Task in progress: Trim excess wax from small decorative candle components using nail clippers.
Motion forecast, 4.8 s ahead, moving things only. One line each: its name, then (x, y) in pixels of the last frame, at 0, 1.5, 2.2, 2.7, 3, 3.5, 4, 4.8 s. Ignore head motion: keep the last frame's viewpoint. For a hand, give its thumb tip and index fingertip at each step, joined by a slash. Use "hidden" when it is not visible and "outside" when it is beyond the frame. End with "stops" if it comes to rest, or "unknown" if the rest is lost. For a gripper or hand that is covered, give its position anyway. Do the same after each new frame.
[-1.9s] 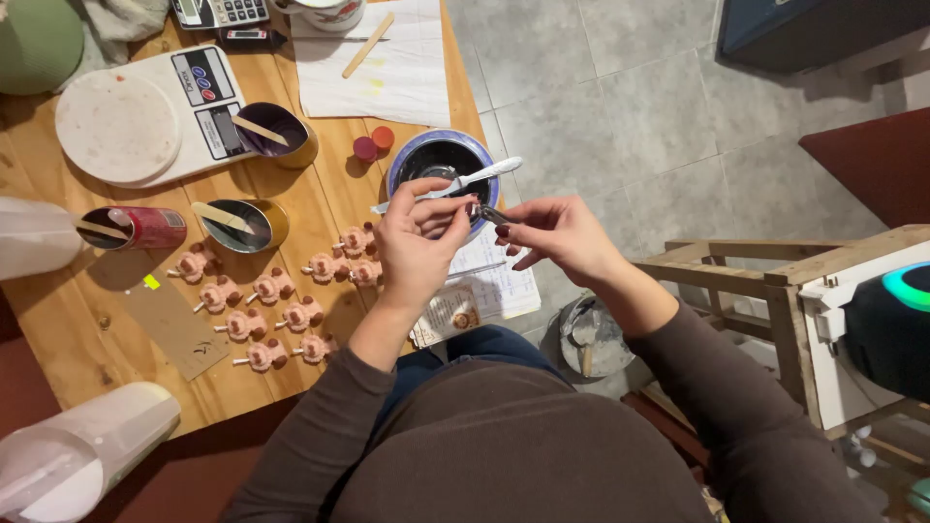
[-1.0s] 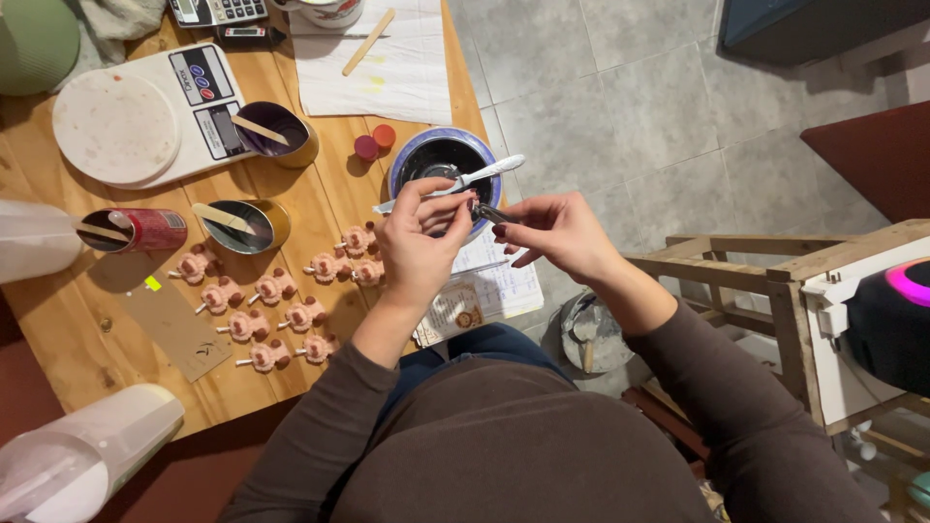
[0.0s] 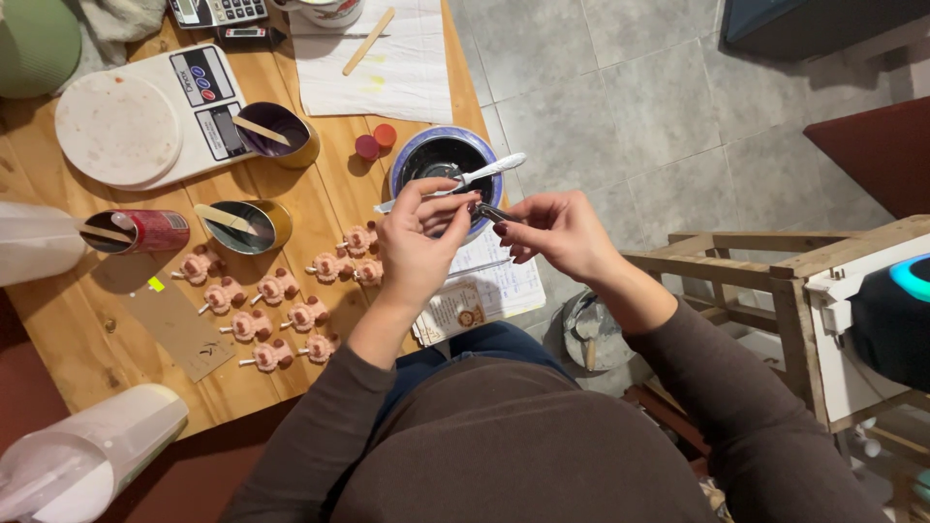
metal nail clippers: (496, 214) (504, 231) (499, 238) (519, 235) (543, 247) (517, 275) (494, 294) (434, 451)
small pink lion candle: (330, 267) (330, 267) (330, 267) (330, 267) (330, 267) (327, 265) (324, 263) outside
left hand: (466, 208)/(453, 184) (469, 226)/(454, 189) (468, 232)/(451, 194) (456, 214)/(441, 183) (469, 202)/(472, 186) (356, 273)/(350, 245) (330, 275)/(325, 241) outside/(356, 434)
right hand: (506, 227)/(500, 226) (519, 247)/(508, 226) (518, 253)/(506, 243) (533, 247)/(520, 232) (556, 261)/(543, 252) (533, 287)/(519, 278) (506, 309)/(496, 295) (466, 468)/(449, 439)

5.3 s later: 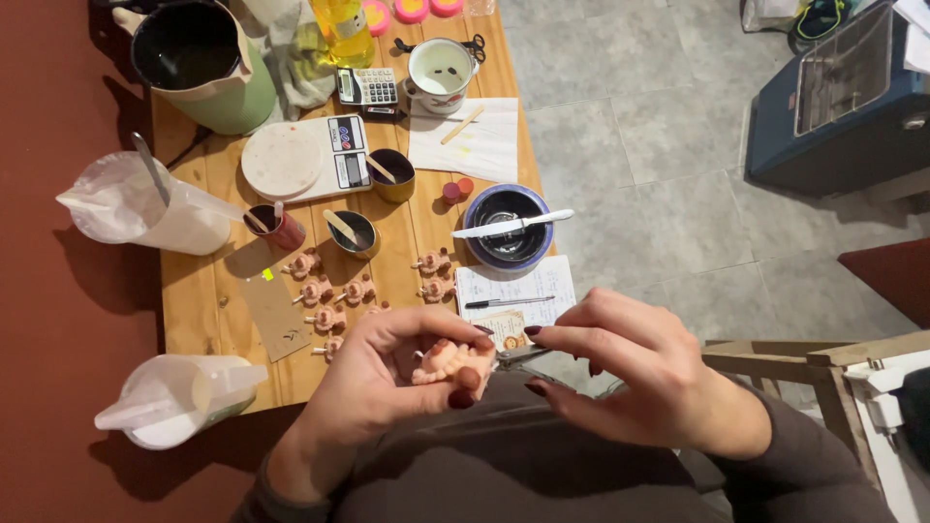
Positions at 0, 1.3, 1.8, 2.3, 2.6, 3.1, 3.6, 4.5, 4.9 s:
left hand: (468, 393)/(483, 343) (474, 380)/(489, 334) (466, 373)/(482, 329) (463, 375)/(479, 330) (463, 376)/(482, 334) (460, 373)/(479, 329) (460, 369)/(479, 328) (460, 385)/(482, 333) (465, 396)/(485, 338)
right hand: (544, 378)/(542, 334) (561, 358)/(555, 333) (542, 373)/(542, 330) (546, 362)/(542, 332) (543, 372)/(539, 324) (550, 350)/(540, 323) (545, 351)/(542, 321) (558, 366)/(558, 334) (556, 375)/(556, 330)

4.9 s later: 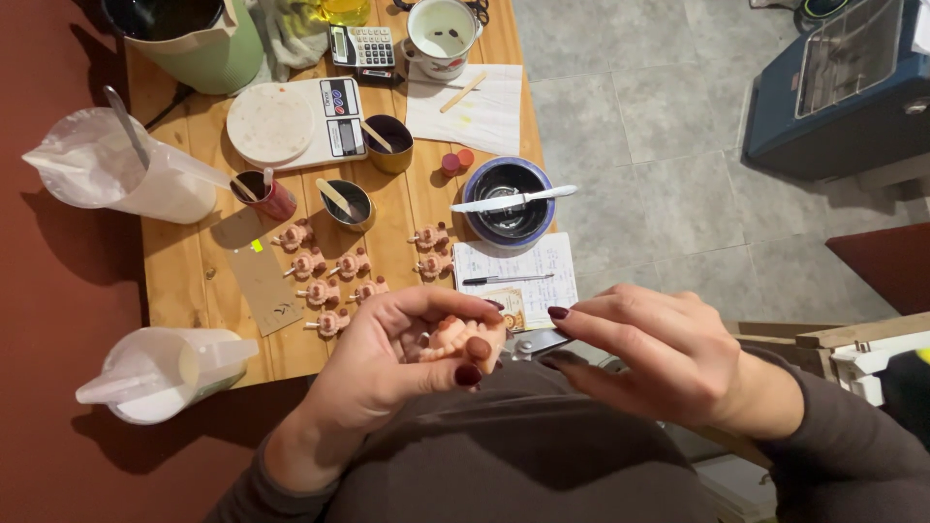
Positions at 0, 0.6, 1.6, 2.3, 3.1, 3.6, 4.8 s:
metal nail clippers: (539, 343) (584, 341) (569, 351) (594, 348) (595, 353) (596, 359) (585, 345)
small pink lion candle: (464, 340) (475, 327) (549, 346) (532, 359) (531, 356) (529, 355) (516, 354)
left hand: (472, 377)/(492, 318) (485, 347)/(495, 293) (531, 348)/(568, 313) (533, 377)/(557, 325) (534, 375)/(561, 319) (531, 374)/(560, 319) (519, 372)/(545, 316)
right hand: (565, 357)/(569, 311) (603, 363)/(586, 342) (594, 375)/(575, 346) (613, 338)/(639, 319) (609, 358)/(642, 326) (610, 364)/(640, 326) (611, 349)/(626, 317)

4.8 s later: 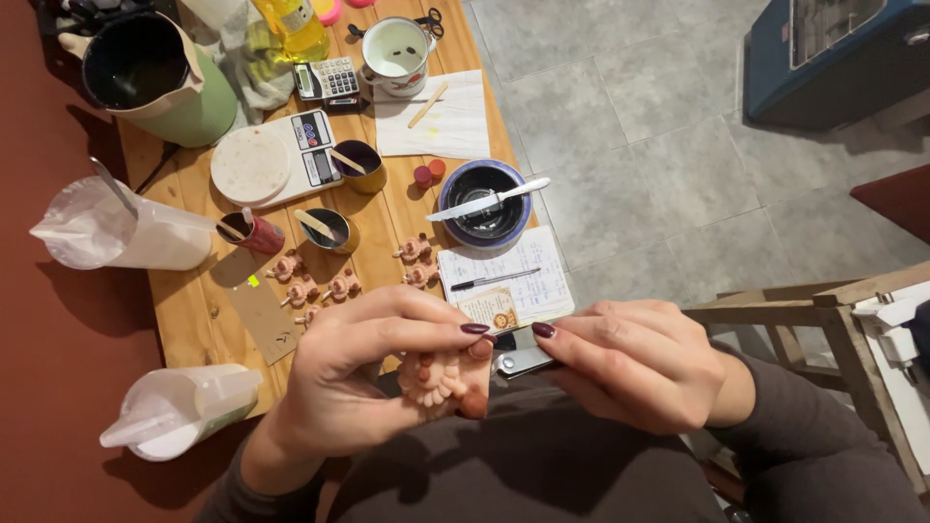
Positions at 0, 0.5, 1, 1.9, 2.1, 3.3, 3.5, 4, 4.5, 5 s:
metal nail clippers: (523, 359) (568, 315) (523, 255) (542, 281) (548, 284) (545, 260) (536, 263) (532, 275) (535, 270) (459, 317)
small pink lion candle: (446, 378) (377, 291) (375, 272) (363, 259) stops
small pink lion candle: (420, 275) (420, 275) (420, 275) (420, 275) (420, 275) (420, 275) (420, 275) (422, 275) (433, 280) (377, 327)
left hand: (457, 393)/(468, 339) (403, 310)/(400, 259) (386, 287)/(385, 267) (485, 340)/(480, 329) (485, 336)/(482, 327) (426, 267)/(407, 242) (428, 269)/(414, 246) (433, 292)/(419, 267) (438, 301)/(436, 271) (381, 350)/(387, 277)
right hand: (553, 359)/(555, 328) (578, 316)/(590, 292) (527, 264)/(532, 251) (542, 294)/(549, 278) (551, 296)/(557, 280) (546, 271)/(551, 253) (536, 274)/(543, 257) (535, 286)/(541, 271) (541, 284)/(536, 265) (483, 336)/(476, 293)

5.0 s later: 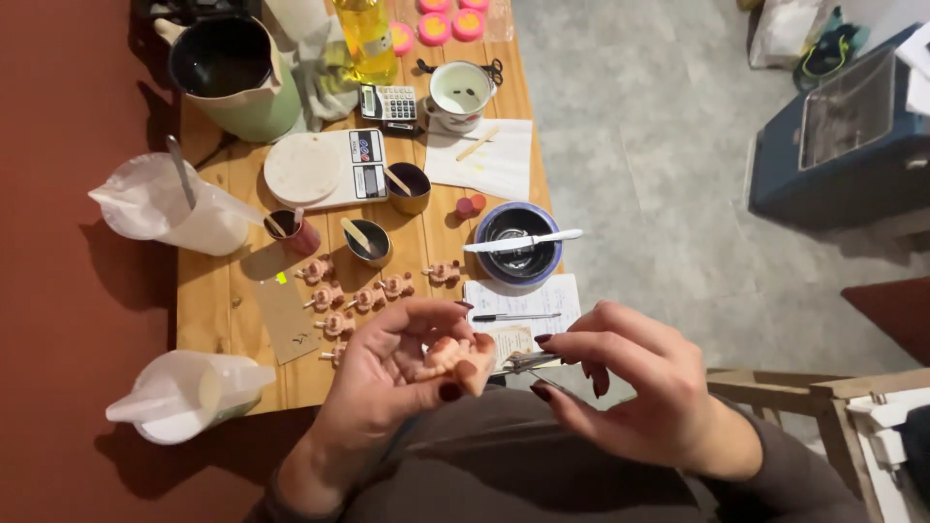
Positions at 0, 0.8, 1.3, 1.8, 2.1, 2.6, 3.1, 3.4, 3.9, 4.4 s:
metal nail clippers: (529, 362) (524, 394) (524, 387) (519, 384) (514, 385) (510, 395) (514, 389) (514, 386) (509, 391) (544, 357)
small pink lion candle: (461, 360) (458, 389) (453, 386) (445, 384) (442, 384) (440, 385) (443, 388) (442, 384) (438, 386) (431, 390)
left hand: (452, 382)/(457, 312) (456, 417)/(454, 332) (456, 412)/(448, 326) (448, 415)/(439, 317) (443, 413)/(435, 311) (445, 411)/(436, 310) (448, 417)/(439, 311) (446, 417)/(435, 310) (444, 421)/(431, 309) (443, 420)/(404, 325)
right hand: (547, 383)/(551, 342) (540, 407)/(551, 371) (549, 389)/(547, 368) (543, 389)/(541, 360) (540, 398)/(536, 361) (538, 400)/(541, 377) (540, 395)/(541, 365) (544, 392)/(539, 358) (538, 393)/(538, 368) (551, 375)/(562, 329)

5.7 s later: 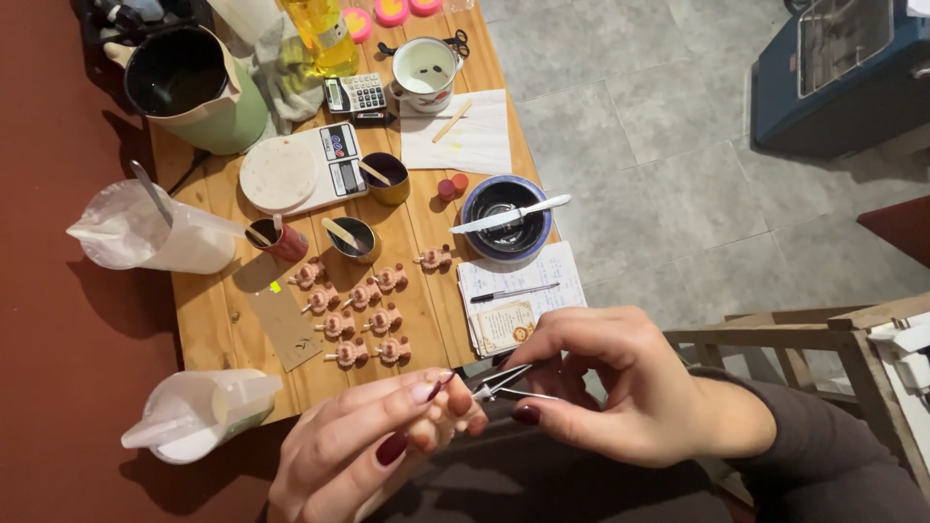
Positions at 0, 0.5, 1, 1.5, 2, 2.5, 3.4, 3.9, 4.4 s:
metal nail clippers: (503, 385) (503, 385) (496, 387) (496, 389) (495, 391) (494, 390) (523, 355) (521, 392) (516, 400)
small pink lion candle: (446, 413) (449, 413) (439, 415) (439, 417) (434, 415) (434, 418) (419, 425) (429, 421) (436, 418)
left hand: (430, 449)/(419, 403) (425, 450)/(417, 403) (441, 436)/(405, 404) (373, 444)/(402, 388) (376, 446)/(401, 390) (353, 449)/(401, 395) (292, 388)/(404, 378) (451, 448)/(360, 312) (455, 455)/(385, 302)
right hand: (534, 404)/(520, 372) (531, 409)/(513, 379) (528, 405)/(517, 387) (529, 413)/(509, 386) (526, 402)/(522, 386) (524, 415)/(517, 386) (561, 372)/(518, 347) (562, 399)/(548, 358) (558, 411)/(545, 369)

